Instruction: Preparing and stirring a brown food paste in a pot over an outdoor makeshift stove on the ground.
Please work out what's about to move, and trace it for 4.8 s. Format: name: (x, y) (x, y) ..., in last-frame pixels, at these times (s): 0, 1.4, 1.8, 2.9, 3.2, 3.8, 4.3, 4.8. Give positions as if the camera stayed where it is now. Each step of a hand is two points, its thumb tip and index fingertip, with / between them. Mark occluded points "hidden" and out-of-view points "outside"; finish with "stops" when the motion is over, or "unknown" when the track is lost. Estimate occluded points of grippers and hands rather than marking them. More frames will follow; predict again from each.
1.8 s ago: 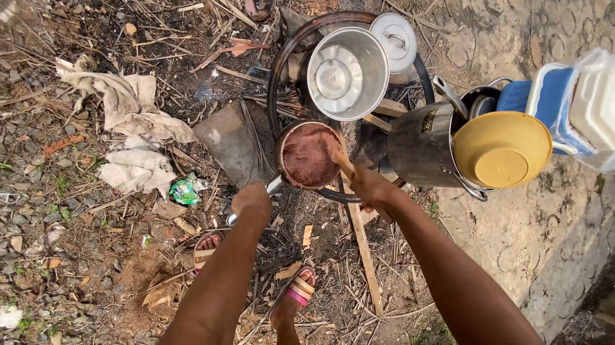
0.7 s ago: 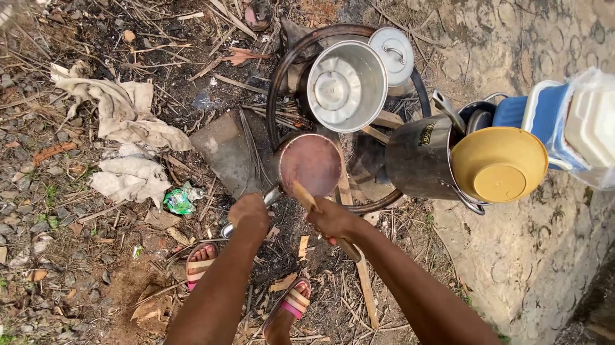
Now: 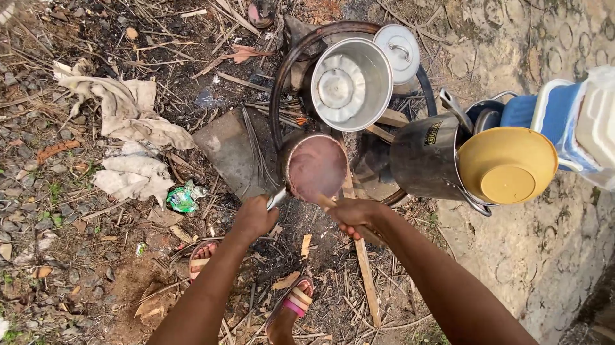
wooden stirring stick: (348, 218) (359, 202) (358, 209) (350, 214) (327, 219) (357, 213) (334, 219) (363, 203)
left hand: (278, 212)/(268, 207) (257, 233)/(241, 226) (246, 226)/(240, 220) (240, 223)/(232, 219) (239, 221)/(230, 217) (241, 222)/(233, 218) (236, 223)/(228, 216) (241, 223)/(233, 218)
right hand: (329, 212)/(333, 220) (343, 203)/(352, 208) (343, 192)/(340, 204) (338, 200)/(333, 211) (305, 210)/(314, 209) (333, 198)/(344, 211) (309, 213)/(318, 219) (345, 204)/(352, 211)

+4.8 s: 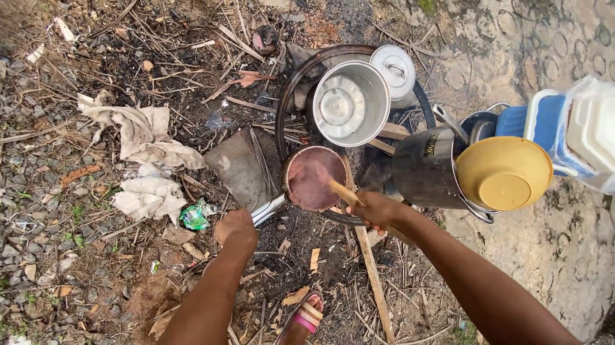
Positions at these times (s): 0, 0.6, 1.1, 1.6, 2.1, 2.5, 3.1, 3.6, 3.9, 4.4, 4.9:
wooden stirring stick: (365, 208) (339, 221) (343, 225) (347, 202) (354, 220) (324, 217) (333, 229) stops
saucepan of brown paste: (316, 178) (313, 175) (314, 172) (317, 176) (315, 175) (315, 176) (337, 192) stops
left hand: (247, 235)/(240, 231) (242, 233)/(232, 231) (246, 236)/(238, 229) (247, 236)/(239, 231) (246, 235)/(239, 231) (244, 238)/(234, 234) (279, 204)/(269, 186) outside outside/(569, 227) outside outside
right hand: (348, 210)/(355, 217) (321, 208)/(321, 224) (327, 208)/(325, 217) (326, 189)/(335, 193) (333, 210)/(336, 225) (320, 194)/(306, 202) (327, 233)/(350, 216) outside/(542, 251) outside outside/(605, 288) outside

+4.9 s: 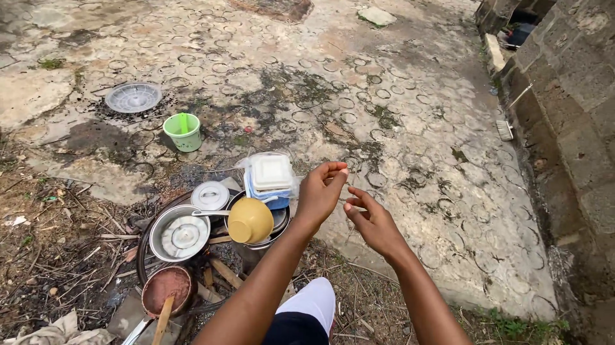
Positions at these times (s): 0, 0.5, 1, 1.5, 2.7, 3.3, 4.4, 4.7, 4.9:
white square cooler lid: (272, 172) (282, 174) (275, 187) (264, 213) (289, 208) (316, 211) (333, 190) (316, 153) (293, 120)
clear plastic bag: (279, 190) (279, 190) (279, 190) (279, 190) (274, 179) (278, 170) (348, 170) stops
left hand: (345, 171)/(345, 168) (288, 191)/(285, 184) (290, 208)/(282, 196) (275, 222)/(262, 228) (293, 213)/(288, 237) (327, 218)/(323, 240) (342, 196)/(331, 205) (328, 154)/(316, 163) (301, 122)/(291, 136)
right hand: (348, 205)/(353, 188) (334, 136)/(328, 130) (319, 119)/(307, 120) (335, 129)/(325, 133) (291, 197)/(294, 201) (300, 191)/(288, 195) (322, 165)/(309, 171) (315, 133)/(305, 139) (299, 94)/(283, 101)

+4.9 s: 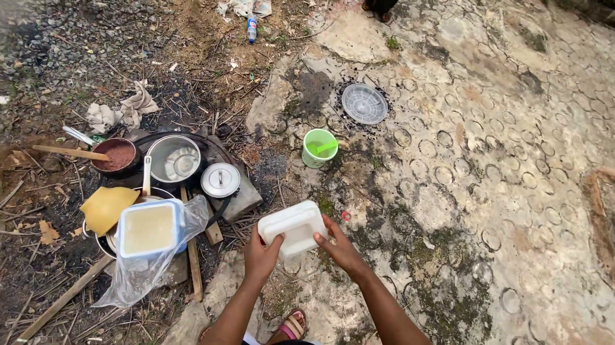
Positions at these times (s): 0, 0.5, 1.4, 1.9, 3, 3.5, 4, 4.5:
white square cooler lid: (292, 228) (356, 119) (294, 139) (323, 130) (205, 149) (208, 152) (208, 154) (248, 177)
clear plastic bag: (144, 271) (188, 267) (219, 197) stops
left hand: (280, 236)/(265, 224) (251, 214)/(240, 214) (285, 255)/(276, 261) (318, 204)/(311, 214) (246, 208)/(239, 214) (243, 222)/(235, 228) stops
right hand: (317, 231)/(324, 216) (320, 179)/(325, 165) (304, 173)/(307, 164) (325, 183)/(329, 181) (238, 193)/(238, 177) (245, 193)/(240, 181) (243, 185)/(240, 178) (235, 166)/(235, 160)

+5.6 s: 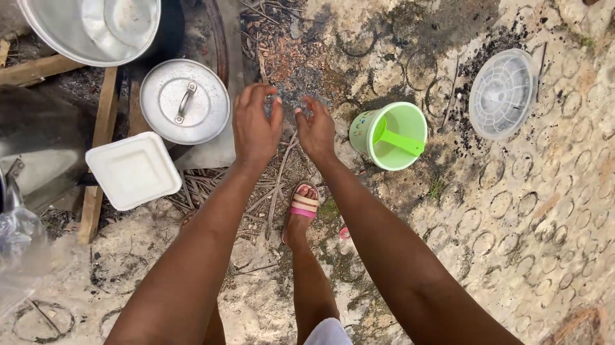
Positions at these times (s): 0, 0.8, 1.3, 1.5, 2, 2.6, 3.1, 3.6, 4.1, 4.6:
light green plastic bucket: (390, 135) (358, 154) (350, 212) (353, 289) hidden hidden hidden hidden hidden hidden
bright green plastic scoop: (397, 140) (397, 140) (328, 198) (305, 233) outside hidden hidden hidden hidden hidden
left hand: (276, 101)/(272, 91) (327, 168)/(317, 159) (313, 212)/(302, 195) (302, 312)/(286, 297) unknown
right hand: (297, 111)/(304, 97) (349, 187)/(357, 172) (326, 210)/(332, 175) (311, 245)/(307, 195) unknown

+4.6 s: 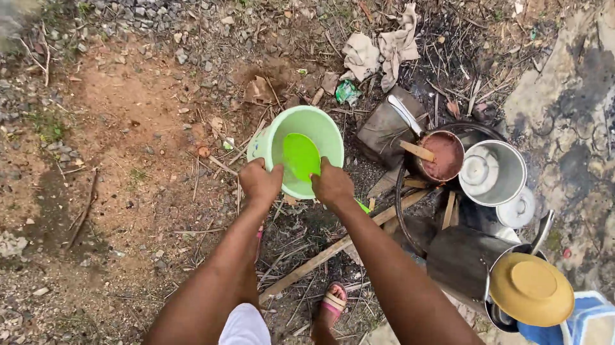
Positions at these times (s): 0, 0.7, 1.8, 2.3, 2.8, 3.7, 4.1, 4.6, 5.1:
wooden stirring stick: (418, 151) (418, 151) (410, 147) (419, 143) (419, 137) (420, 133) (417, 133) (419, 133) (422, 126)
light green plastic bucket: (300, 151) (287, 149) (282, 142) stops
bright green plastic scoop: (312, 169) (338, 174) (433, 164) (438, 164) (439, 163) (424, 154) (427, 156) (431, 157) (441, 161)
left hand: (279, 166)/(271, 165) (265, 157)/(262, 157) (399, 152)/(388, 151) (403, 149)/(392, 152) (405, 141)/(398, 140) (403, 134)/(403, 133) (404, 135)/(403, 133) (401, 137)/(407, 130) (407, 134)/(407, 129)
right hand: (312, 178)/(324, 169) (330, 176)/(336, 176) (433, 171)/(434, 170) (437, 168)/(442, 165) (434, 177)/(442, 170) (423, 173)/(427, 168) (428, 171)/(433, 163) (430, 165)/(435, 164) (439, 166)/(441, 167)

